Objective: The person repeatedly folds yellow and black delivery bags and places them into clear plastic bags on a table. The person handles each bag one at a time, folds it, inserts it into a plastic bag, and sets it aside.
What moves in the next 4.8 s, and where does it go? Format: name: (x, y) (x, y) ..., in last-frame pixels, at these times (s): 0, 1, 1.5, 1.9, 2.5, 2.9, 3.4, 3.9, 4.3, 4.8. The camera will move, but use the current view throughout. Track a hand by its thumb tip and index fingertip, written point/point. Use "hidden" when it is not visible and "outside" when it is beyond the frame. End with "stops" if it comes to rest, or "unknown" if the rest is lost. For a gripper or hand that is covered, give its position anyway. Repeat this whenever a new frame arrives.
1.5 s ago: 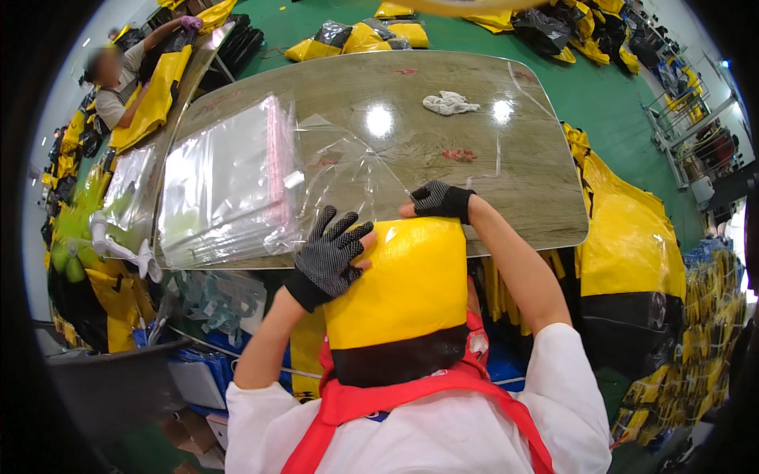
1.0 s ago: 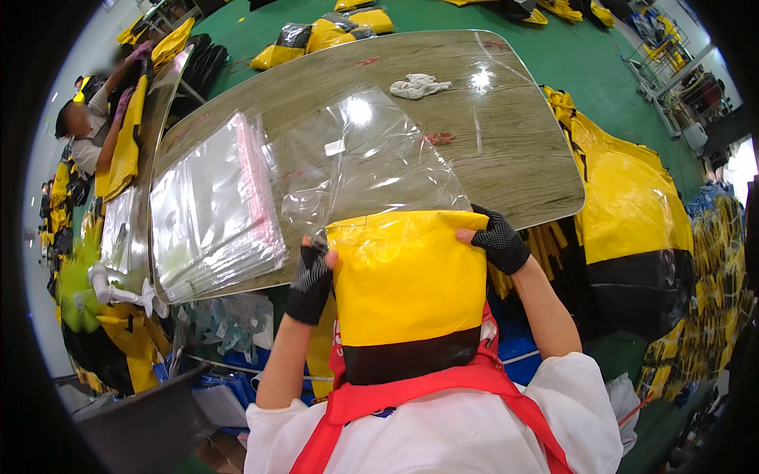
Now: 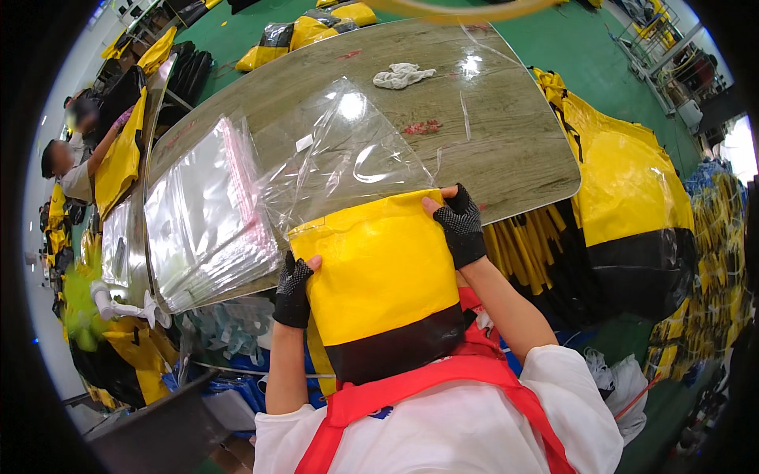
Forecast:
yellow and black delivery bag: (382, 284) (397, 292) (398, 290) (400, 286) (403, 287) (396, 289) (388, 298) (398, 297) stops
clear plastic bag: (344, 154) (362, 177) (366, 173) (368, 172) (387, 181) (379, 187) (370, 200) (384, 187) (385, 188) (388, 204)
left hand: (316, 260)/(312, 239) (318, 256)/(321, 249) (344, 290)/(315, 266) (338, 265)/(308, 240) (354, 321)/(343, 301) (316, 282)/(338, 275) (323, 297)/(338, 284) (301, 244)/(320, 233) (317, 251)/(327, 241) (363, 338)/(357, 321)
right hand: (428, 203)/(435, 198) (449, 238)/(446, 224) (450, 277)/(466, 239) (444, 233)/(462, 202) (461, 298)/(466, 280) (460, 283)/(453, 266) (452, 329)/(445, 295) (478, 278)/(464, 269) (476, 276)/(466, 267) (449, 292)/(452, 282)

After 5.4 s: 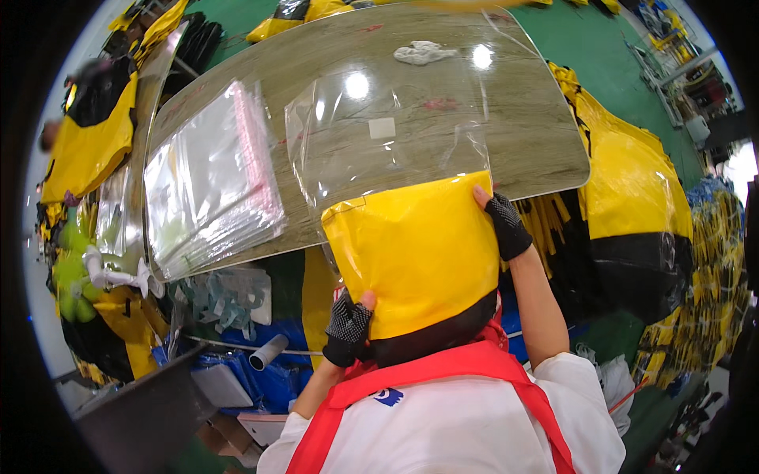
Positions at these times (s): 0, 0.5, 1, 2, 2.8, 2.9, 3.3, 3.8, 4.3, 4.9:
yellow and black delivery bag: (417, 267) (405, 271) (400, 272) (424, 191) (414, 145) (411, 149) (385, 84) (401, 85) (399, 198) (403, 195)
clear plastic bag: (397, 172) (389, 197) (389, 202) (381, 160) (402, 180) (399, 184) (384, 109) (399, 59) (396, 167) (396, 160)
left hand: (368, 291)/(365, 276) (378, 330)/(367, 306) (346, 311)/(351, 287) (424, 305)/(420, 281) (257, 142)/(286, 94) (256, 141)/(287, 97) (193, 62)/(236, 41) unknown
right hand: (478, 194)/(461, 194) (465, 313)/(455, 283) (451, 314)/(446, 301) (483, 232)/(493, 159) (549, 141)/(517, 121) (550, 136)/(512, 122) (589, 35)/(548, 33) unknown

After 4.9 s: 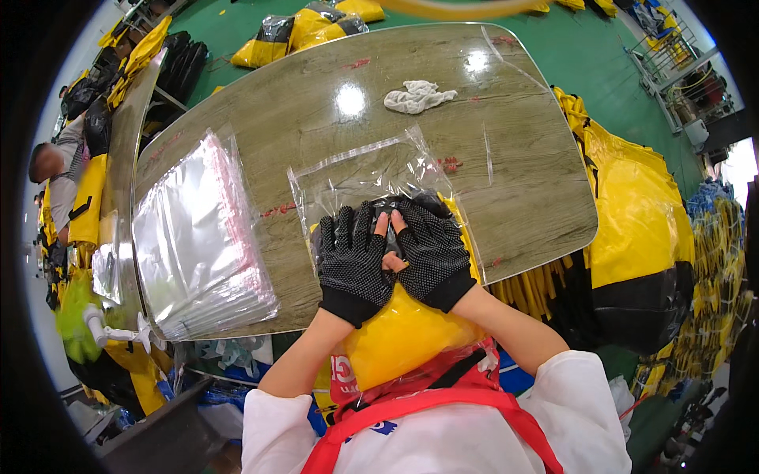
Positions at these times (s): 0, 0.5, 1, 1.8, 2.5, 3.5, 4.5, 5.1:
yellow and black delivery bag: (397, 296) (413, 276) (430, 276) (400, 274) (399, 297) (308, 16) stops
clear plastic bag: (389, 255) (406, 252) (424, 253) (396, 250) (400, 291) (308, 16) stops
yellow and black delivery bag: (640, 235) (640, 235) (640, 235) (640, 235) (640, 235) (640, 235) (558, 264) (389, 193)
thin adhesive backing strip: hidden (324, 189) (301, 177) (467, 98) (532, 209) (433, 265) hidden hidden
left hand: (384, 257)/(383, 212) (301, 186)/(286, 187) (296, 179)/(304, 172) (236, 216)/(246, 204) (334, 253)/(357, 210) (409, 159)/(406, 122) (503, 133)/(497, 121) (170, 216)/(155, 200)
right hand: (391, 259)/(400, 211) (345, 180)/(350, 179) (309, 174)/(313, 173) (461, 130)/(443, 136) (451, 283)/(429, 264) (481, 274)/(473, 261) (403, 411)/(388, 401) (524, 199)/(531, 171)

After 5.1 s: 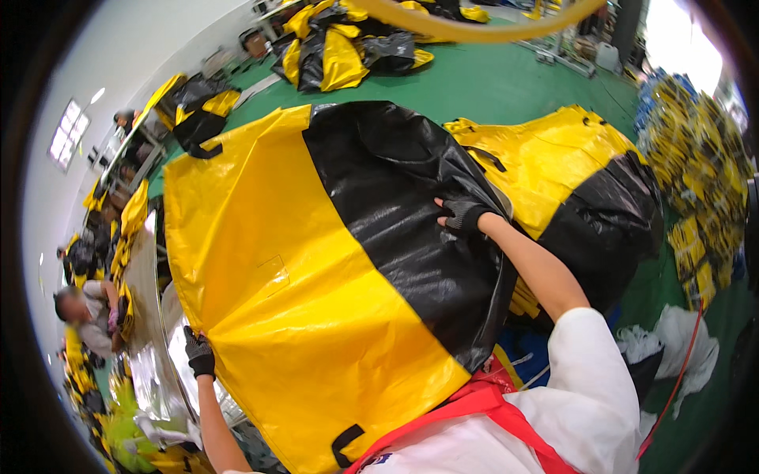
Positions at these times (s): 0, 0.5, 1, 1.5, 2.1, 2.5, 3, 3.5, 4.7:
yellow and black delivery bag: (338, 267) (344, 274) (360, 267) (376, 317) (368, 313) (375, 302) (379, 303) (382, 297) (376, 290)
left hand: (199, 334)/(184, 324) (220, 333)/(216, 335) (368, 311)/(356, 276) (334, 282)/(319, 261) (188, 372)/(179, 373) (354, 292)/(339, 264) (280, 372)/(270, 352) (439, 306)/(446, 283) (415, 280)/(396, 245)
right hand: (439, 222)/(437, 200) (435, 173)/(437, 152) (351, 126)/(363, 89) (469, 247)/(461, 234) (430, 351)/(405, 327) (411, 210)/(407, 175) (465, 311)/(436, 284) (412, 246)/(414, 239) (403, 235)/(418, 219)

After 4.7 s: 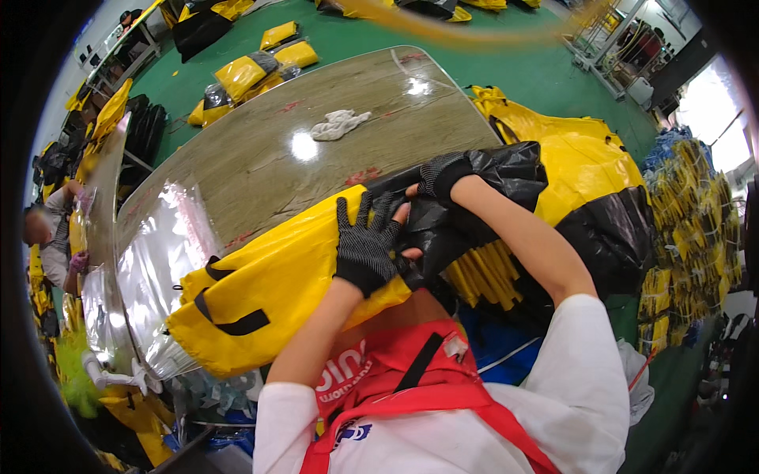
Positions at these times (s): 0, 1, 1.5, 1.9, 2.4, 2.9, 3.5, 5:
yellow and black delivery bag: (356, 243) (309, 260) (298, 276) (308, 269) (346, 242) (337, 240) (362, 295) (415, 232)
left hand: (414, 251)/(403, 205) (386, 227)/(381, 195) (216, 347)/(204, 334) (244, 304)/(246, 275) (385, 215)/(386, 177) (267, 241)/(243, 217) (352, 249)/(362, 220) (315, 276)/(311, 246)
right hand: (409, 194)/(428, 179) (383, 274)/(355, 243) (302, 300)/(293, 260) (307, 295)/(291, 277) (350, 315)/(343, 300) (380, 236)/(375, 203) (426, 291)/(413, 282) (488, 224)/(474, 218)

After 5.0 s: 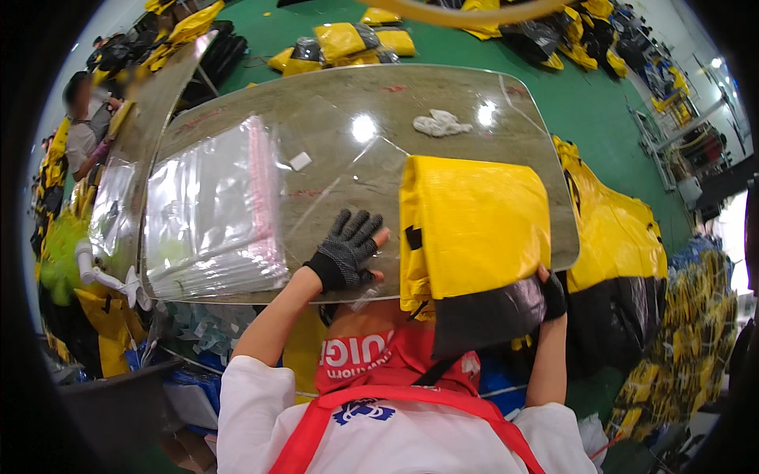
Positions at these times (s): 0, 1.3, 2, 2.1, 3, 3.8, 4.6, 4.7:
yellow and black delivery bag: (474, 249) (393, 316) (408, 326) (410, 324) (400, 320) (385, 332) (376, 326) (377, 328)
clear plastic bag: (338, 201) (414, 195) (428, 220) (430, 220) (398, 215) (410, 258) (379, 270) (379, 271)
left hand: (370, 256)/(378, 226) (328, 267)/(314, 239) (345, 307)/(343, 294) (336, 283)/(341, 274) (344, 279)/(340, 260) (311, 314)/(331, 299) (325, 344)/(329, 328) (317, 329)/(325, 316)
right hand: (541, 266)/(529, 256) (464, 275)/(467, 265) (468, 322)/(463, 307) (491, 294)/(498, 279) (462, 273)/(458, 258) (445, 351)/(435, 343) (435, 331)/(426, 310) (431, 336)/(423, 317)

